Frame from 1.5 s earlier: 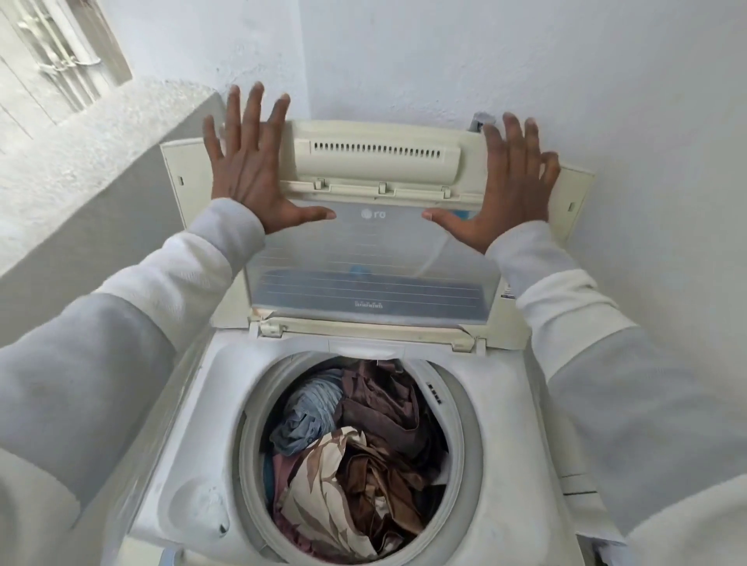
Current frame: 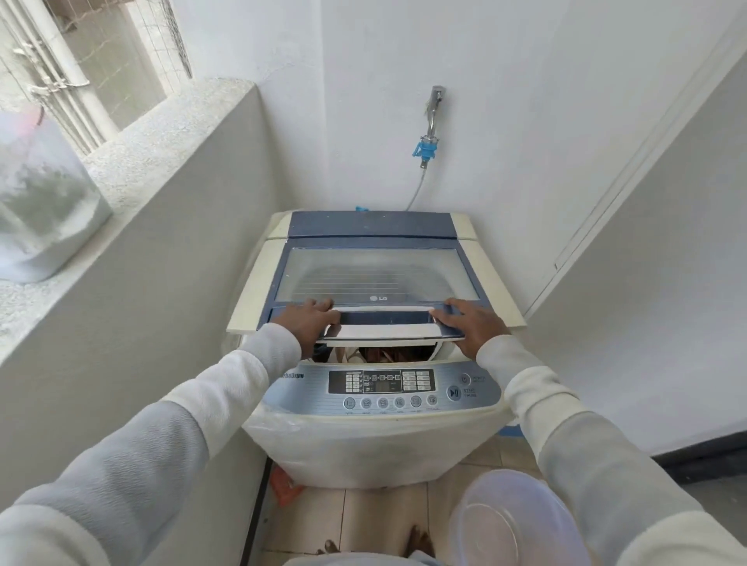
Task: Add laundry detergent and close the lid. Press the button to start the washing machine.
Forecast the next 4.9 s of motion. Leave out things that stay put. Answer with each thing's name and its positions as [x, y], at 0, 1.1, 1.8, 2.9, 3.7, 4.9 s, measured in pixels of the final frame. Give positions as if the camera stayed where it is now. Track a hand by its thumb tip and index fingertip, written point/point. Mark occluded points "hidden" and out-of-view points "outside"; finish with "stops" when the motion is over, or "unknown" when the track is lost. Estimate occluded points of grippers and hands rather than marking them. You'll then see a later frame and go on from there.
left hand: [305, 339]/[331, 331] [352, 419]/[315, 342] stops
right hand: [458, 331]/[431, 305] [464, 375]/[457, 345] [464, 375]/[455, 344] [467, 380]/[456, 349] [459, 381]/[455, 348] [446, 381]/[454, 349]

